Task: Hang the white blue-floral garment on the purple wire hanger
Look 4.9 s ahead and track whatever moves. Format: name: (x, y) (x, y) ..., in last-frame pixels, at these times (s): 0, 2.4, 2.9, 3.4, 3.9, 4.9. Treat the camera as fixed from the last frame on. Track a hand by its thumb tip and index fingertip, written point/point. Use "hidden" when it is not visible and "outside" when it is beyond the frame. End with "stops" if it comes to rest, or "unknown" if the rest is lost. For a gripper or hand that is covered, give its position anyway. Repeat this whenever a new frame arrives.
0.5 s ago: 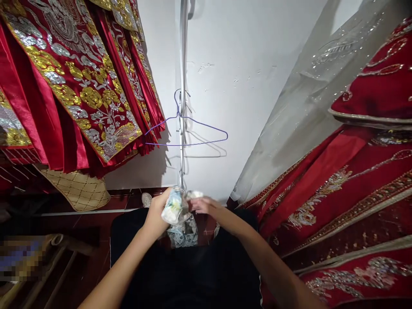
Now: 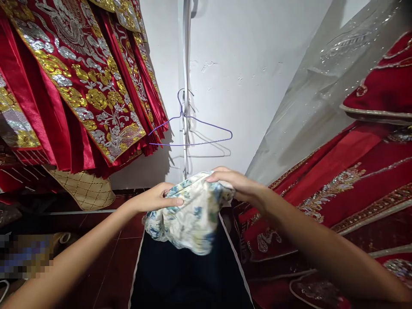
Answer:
white blue-floral garment: (190, 213) (182, 179) (179, 198) (166, 226) (184, 171) (186, 177)
purple wire hanger: (188, 129) (180, 112) (153, 142) (189, 161) (178, 123) (193, 120)
left hand: (185, 205)/(181, 205) (146, 122)/(146, 127) (159, 135)/(158, 140) (214, 152)/(213, 147) (166, 173)/(164, 167) (187, 203)/(175, 193)

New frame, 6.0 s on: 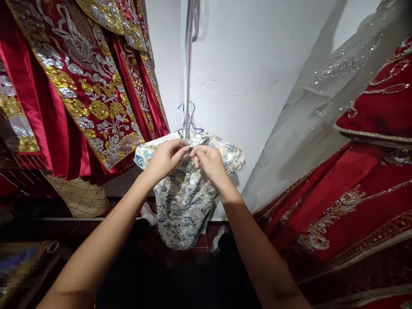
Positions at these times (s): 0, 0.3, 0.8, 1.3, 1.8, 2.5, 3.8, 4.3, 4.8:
white blue-floral garment: (185, 189) (180, 187) (199, 185) (200, 235) (189, 203) (191, 189) (200, 193) (195, 184) (196, 170)
purple wire hanger: (188, 130) (188, 130) (188, 130) (188, 130) (188, 130) (198, 140) (199, 136) (188, 130) (189, 119)
left hand: (187, 149)/(188, 146) (177, 133)/(178, 138) (156, 194)/(157, 192) (201, 207)/(206, 209) (169, 202)/(166, 210) (151, 163)/(152, 163) (162, 144)/(167, 143) (164, 133)/(165, 137) (166, 128)/(165, 133)
right hand: (194, 151)/(190, 157) (191, 164)/(191, 171) (197, 206)/(193, 213) (211, 206)/(189, 206) (199, 157)/(200, 150) (214, 157)/(223, 165) (233, 156)/(245, 135) unknown

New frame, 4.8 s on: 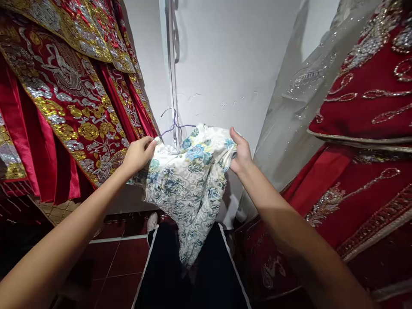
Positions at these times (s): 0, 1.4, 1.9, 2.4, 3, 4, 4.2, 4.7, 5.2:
white blue-floral garment: (189, 182) (160, 203) (172, 187) (169, 198) (172, 202) (171, 194) (171, 192) (178, 197) (171, 188)
purple wire hanger: (177, 134) (161, 148) (168, 136) (168, 154) stops
left hand: (157, 143)/(156, 148) (129, 179)/(141, 181) (153, 195)/(150, 190) (157, 216)/(155, 207) (172, 226)/(170, 212) (174, 224)/(178, 229) (175, 223)/(180, 223) (173, 189)/(174, 181) (119, 150)/(122, 151)
right hand: (234, 127)/(216, 134) (187, 156)/(186, 137) (191, 144)/(193, 127) (197, 177)/(203, 156) (188, 204)/(188, 215) (170, 222)/(168, 236) (176, 193)/(172, 202) (179, 160)/(176, 169) (177, 182)/(175, 191)

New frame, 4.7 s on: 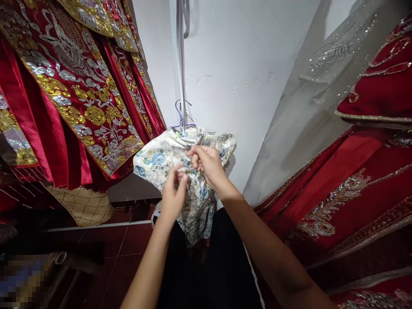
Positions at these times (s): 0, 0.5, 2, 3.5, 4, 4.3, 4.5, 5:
white blue-floral garment: (191, 182) (183, 174) (195, 201) (184, 201) (196, 186) (195, 184) (194, 186) (189, 180)
purple wire hanger: (182, 129) (182, 129) (182, 129) (193, 138) (184, 126) (180, 124) (178, 127) (144, 135)
left hand: (186, 175)/(186, 166) (129, 133)/(132, 135) (177, 202)/(174, 207) (156, 148)/(162, 142) (148, 137)/(148, 136) (157, 137)/(160, 140) (156, 139)/(155, 141) (157, 143)/(152, 149)
right hand: (192, 145)/(188, 154) (188, 168)/(186, 176) (197, 152)/(194, 146) (201, 160)/(203, 162) (225, 143)/(223, 142) unknown

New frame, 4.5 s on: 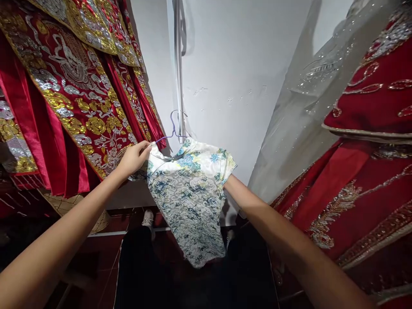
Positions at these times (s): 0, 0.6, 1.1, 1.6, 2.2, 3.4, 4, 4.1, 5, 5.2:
white blue-floral garment: (190, 196) (184, 191) (178, 239) (192, 199) (179, 186) (180, 191) (181, 194) (183, 191) (179, 186) (178, 186)
purple wire hanger: (174, 139) (141, 147) (181, 178) (199, 140) (178, 141) (187, 150) stops
left hand: (153, 149)/(153, 151) (154, 153)/(150, 159) (202, 170)/(203, 182) (158, 186)/(167, 186) (167, 195)/(164, 189) (178, 219)/(182, 211) (168, 218)/(152, 212) (184, 225)/(177, 210) (191, 232)/(190, 238) (196, 233)/(196, 240)

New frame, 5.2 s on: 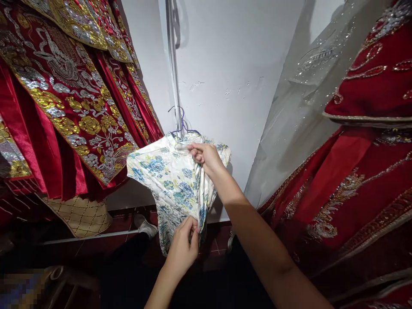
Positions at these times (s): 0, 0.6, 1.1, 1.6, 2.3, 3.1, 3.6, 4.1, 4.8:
white blue-floral garment: (179, 182) (191, 184) (189, 177) (200, 220) (194, 228) (181, 214) (183, 195) (186, 196) (192, 192)
purple wire hanger: (182, 131) (182, 131) (182, 131) (182, 131) (182, 131) (182, 131) (192, 143) (190, 138) (183, 135)
left hand: (199, 227)/(199, 234) (183, 142)/(183, 143) (144, 189)/(146, 187) (179, 194)/(185, 197) (174, 196)/(174, 178) (172, 204)/(170, 214) (145, 163)/(148, 165) (150, 149)/(157, 143) (149, 146)/(151, 141)
right hand: (190, 144)/(188, 149) (190, 152)/(189, 160) (191, 184)/(189, 193) (209, 200)/(203, 203) (196, 191)/(181, 198) (191, 160)/(191, 165) (208, 162)/(214, 167) (224, 158)/(226, 139) (234, 147)/(229, 146)

